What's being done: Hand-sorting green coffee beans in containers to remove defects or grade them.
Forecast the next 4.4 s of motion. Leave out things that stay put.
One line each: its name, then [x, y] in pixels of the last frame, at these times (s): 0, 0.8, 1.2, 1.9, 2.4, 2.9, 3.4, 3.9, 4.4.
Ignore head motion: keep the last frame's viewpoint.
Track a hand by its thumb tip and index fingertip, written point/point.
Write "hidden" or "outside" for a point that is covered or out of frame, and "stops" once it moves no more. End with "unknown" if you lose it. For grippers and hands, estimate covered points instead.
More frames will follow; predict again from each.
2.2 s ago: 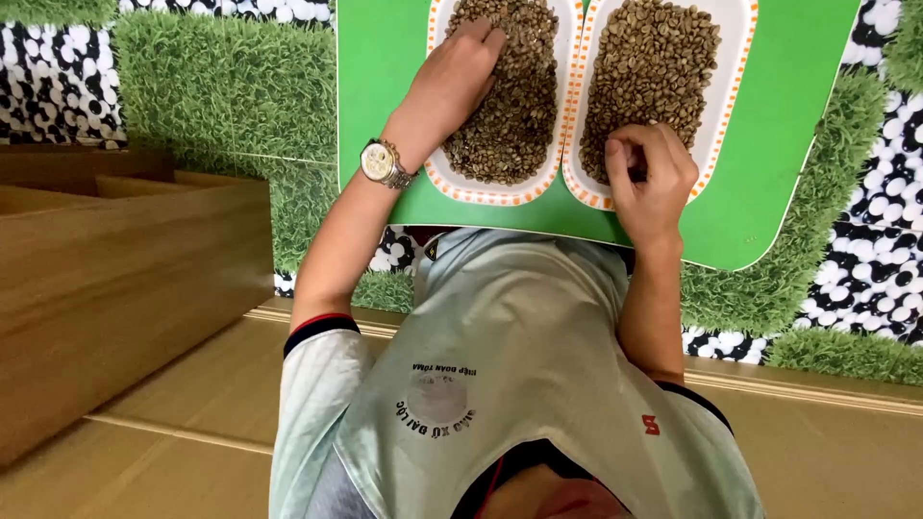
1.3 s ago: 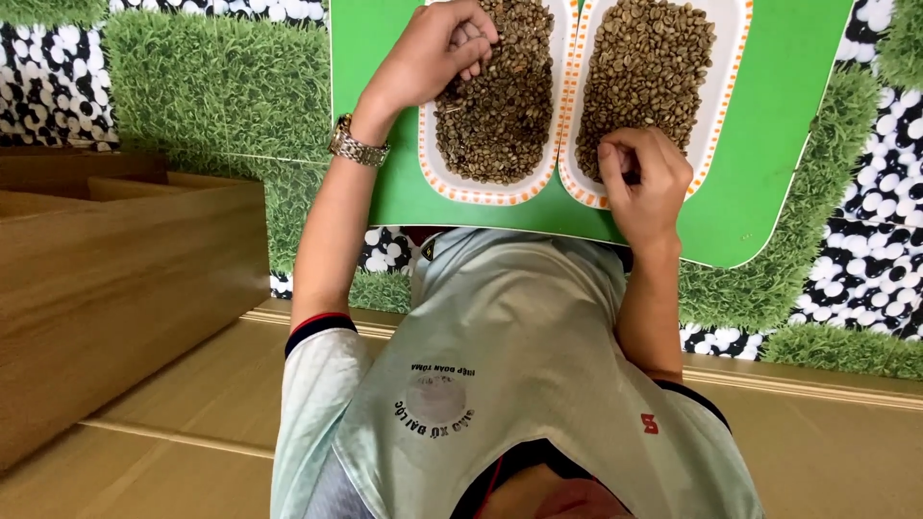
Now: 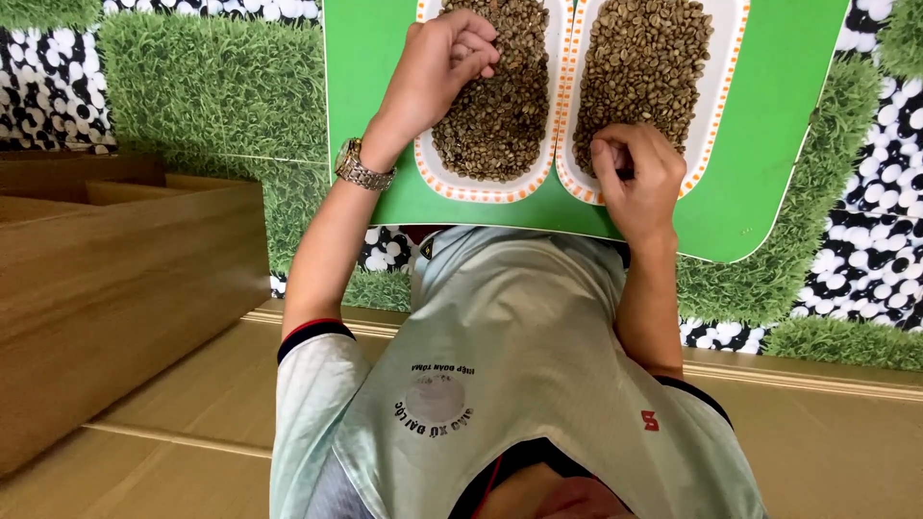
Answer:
left hand: [490, 57]/[494, 38] [495, 49]/[503, 20] [491, 36]/[498, 9] [635, 25]/[654, 19] [616, 20]/[602, 36] [466, 60]/[472, 39] [468, 62]/[472, 51] [474, 58]/[476, 51] [476, 65]/[478, 51]

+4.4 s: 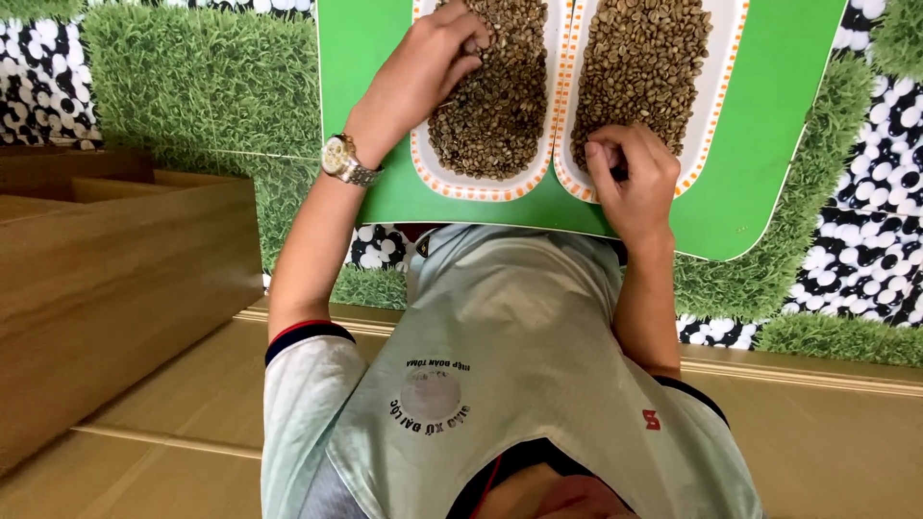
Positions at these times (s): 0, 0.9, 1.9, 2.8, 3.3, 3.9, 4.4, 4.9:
handful of green coffee beans: hidden hidden [500, 121] [496, 108] [500, 98] [483, 92] [474, 100] [476, 105]
left hand: [474, 62]/[475, 47] [508, 47]/[536, 19] [472, 135]/[464, 111] [498, 137]/[490, 78] [495, 120]/[483, 73] [448, 104]/[468, 70] [444, 105]/[470, 70] [451, 110]/[476, 74]
right hand: [592, 145]/[596, 142] [601, 144]/[606, 137] [532, 144]/[539, 106] [527, 128]/[503, 85] [519, 116]/[501, 76] [507, 109]/[488, 57] [491, 102]/[487, 69] [496, 98]/[492, 75]

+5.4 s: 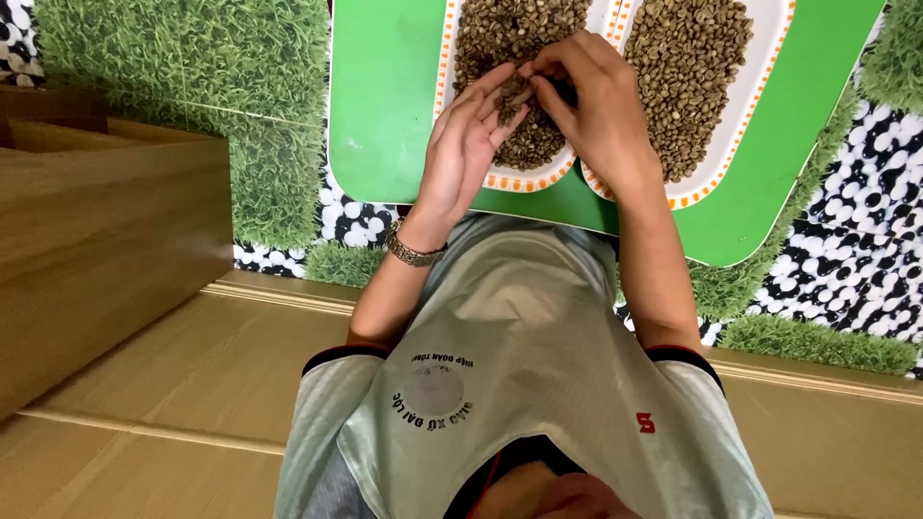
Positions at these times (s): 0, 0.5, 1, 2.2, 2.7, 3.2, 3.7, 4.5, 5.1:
handful of green coffee beans: [509, 98] [509, 101] [510, 102] [533, 116] [624, 125] [644, 132] [641, 140] [631, 142] [631, 136]
left hand: [481, 98]/[510, 67] [482, 100]/[511, 66] [483, 104]/[511, 70] [510, 115]/[538, 83] [605, 127]/[636, 100] [626, 131]/[662, 103] [624, 134]/[652, 113] [617, 134]/[646, 109] [614, 132]/[647, 104]
right hand: [535, 81]/[538, 64] [540, 94]/[541, 70] [538, 94]/[541, 80] [549, 110]/[556, 90] [655, 118]/[662, 105] [674, 126]/[690, 116] [670, 126]/[683, 108] [652, 143]/[661, 131] [651, 147]/[660, 134]

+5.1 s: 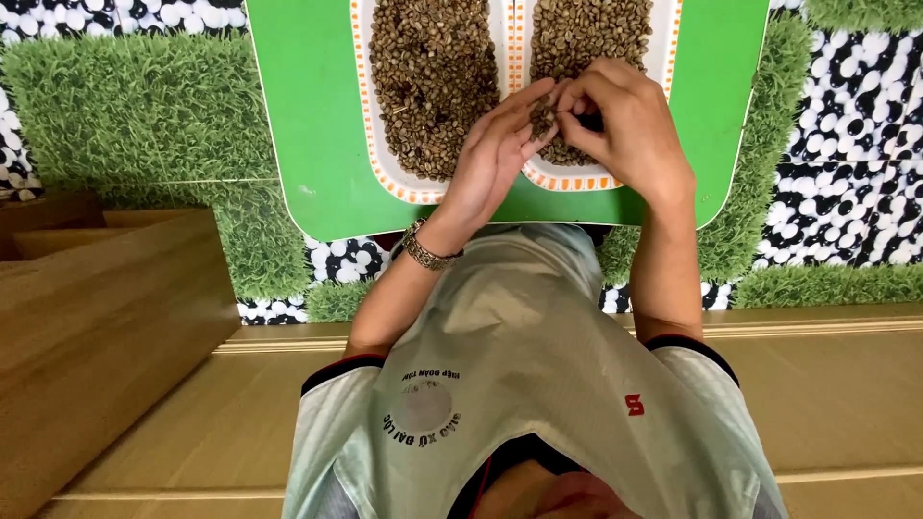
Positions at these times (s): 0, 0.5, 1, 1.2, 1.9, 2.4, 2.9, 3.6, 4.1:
handful of green coffee beans: [542, 117] [439, 90] [479, 98] [526, 96] [575, 85] [572, 83] [569, 86] [561, 89] hidden
left hand: [523, 117]/[551, 82] [414, 92]/[440, 48] [454, 96]/[482, 52] [506, 96]/[538, 55] [560, 87]/[589, 49] [557, 84]/[586, 49] [554, 91]/[582, 57] [548, 99]/[572, 62] [538, 101]/[559, 65]
right hand: [565, 123]/[569, 108] [511, 121]/[513, 113] [484, 121]/[492, 91] [531, 114]/[540, 92] [597, 94]/[604, 82] [594, 87]/[598, 75] [578, 93]/[590, 77] [573, 89]/[581, 76] [546, 99]/[548, 93]

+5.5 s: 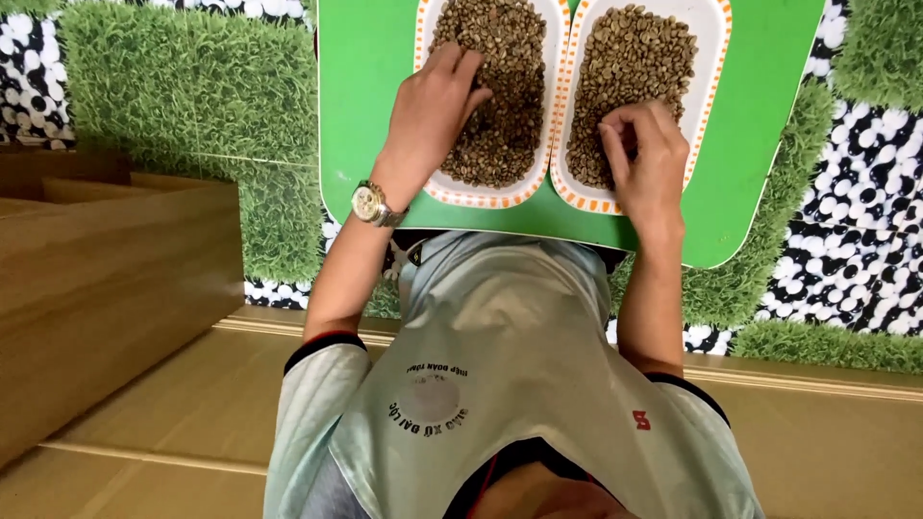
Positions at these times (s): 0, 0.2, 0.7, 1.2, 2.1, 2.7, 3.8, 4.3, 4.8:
handful of green coffee beans: hidden hidden hidden hidden [491, 83] [497, 83] [623, 104] [664, 150] [683, 164]
left hand: [486, 79]/[480, 57] [484, 86]/[474, 69] [478, 90]/[472, 79] [476, 95]/[484, 82] [480, 125]/[481, 76] [494, 116]/[486, 58] [598, 129]/[582, 118] [664, 172]/[681, 147] [684, 178]/[694, 147]
right hand: [609, 125]/[615, 121] [603, 127]/[609, 123] [607, 130]/[612, 124] [594, 134]/[602, 127] [522, 100]/[505, 70] [505, 76]/[487, 69] [677, 103]/[629, 74] [696, 150]/[666, 115] [711, 157]/[689, 128]

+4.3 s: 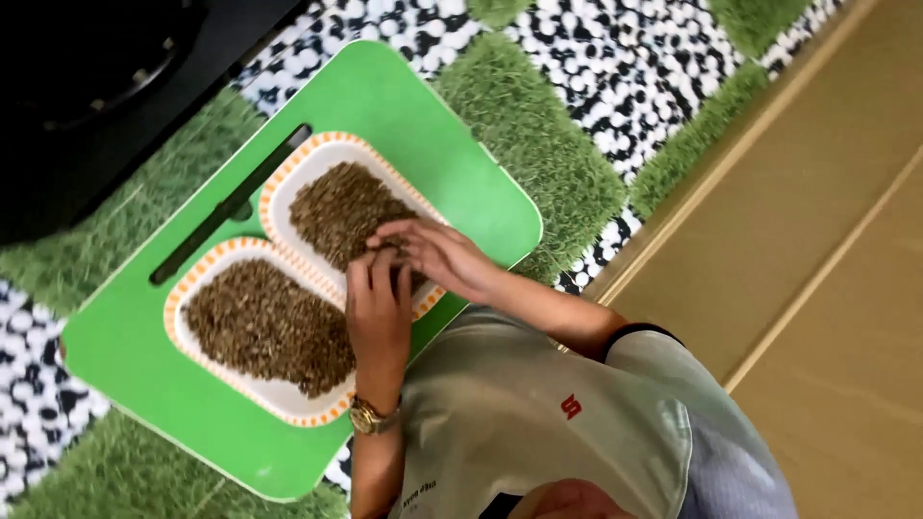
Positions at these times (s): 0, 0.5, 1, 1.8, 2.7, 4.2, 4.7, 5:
handful of green coffee beans: [399, 247] [419, 240] [416, 228] [415, 228] [409, 229] [353, 252] [346, 265] [347, 258]
left hand: [409, 265]/[396, 248] [429, 247]/[410, 228] [420, 262]/[409, 227] [415, 264]/[410, 227] [396, 245]/[388, 246] [350, 269]/[336, 261] [371, 263]/[341, 254] [362, 267]/[346, 257]
right hand: [414, 227]/[376, 229] [426, 221]/[399, 217] [424, 225]/[397, 220] [414, 241]/[392, 216] [433, 219]/[399, 207] [377, 238]/[341, 229] [366, 247]/[326, 240] [366, 244]/[328, 236]

